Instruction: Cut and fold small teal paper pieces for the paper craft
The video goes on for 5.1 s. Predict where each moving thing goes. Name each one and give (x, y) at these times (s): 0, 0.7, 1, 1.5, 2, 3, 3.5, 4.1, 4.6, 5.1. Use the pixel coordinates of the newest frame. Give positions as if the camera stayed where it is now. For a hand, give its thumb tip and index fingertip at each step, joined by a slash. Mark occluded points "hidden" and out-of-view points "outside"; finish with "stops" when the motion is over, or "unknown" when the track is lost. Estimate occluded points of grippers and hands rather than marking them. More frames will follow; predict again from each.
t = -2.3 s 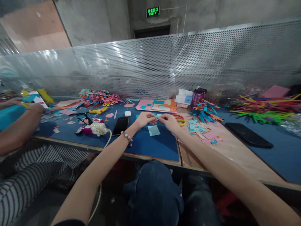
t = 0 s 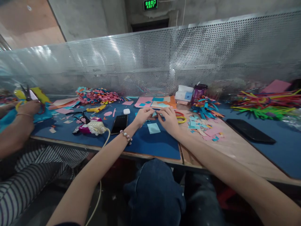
left hand: (155, 112)/(154, 113) (155, 110)/(153, 113) (154, 110)/(153, 112) (155, 111)/(154, 114) (156, 112)/(155, 114) (158, 116)/(156, 117) (157, 116)/(156, 117) (158, 115)/(157, 117) (159, 116)/(158, 118) (157, 114)/(156, 117)
right hand: (159, 115)/(156, 113) (160, 116)/(155, 113) (160, 114)/(157, 111) (158, 112)/(159, 114) (158, 113)/(158, 115) (159, 115)/(160, 118) (159, 114)/(161, 117) (159, 114)/(162, 117) (161, 114)/(161, 116) (159, 116)/(157, 114)

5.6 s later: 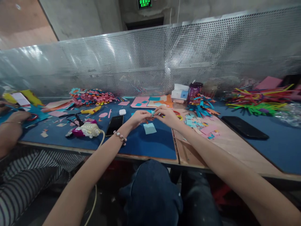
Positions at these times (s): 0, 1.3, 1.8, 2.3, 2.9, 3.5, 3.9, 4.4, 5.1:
small folded light teal paper: (153, 114) (182, 110) stops
right hand: (155, 116)/(154, 116) (184, 110)/(183, 110) (186, 110)/(185, 111) (186, 111)/(186, 110) (187, 110)/(185, 112) (187, 109)/(183, 111) (186, 110)/(183, 112) stops

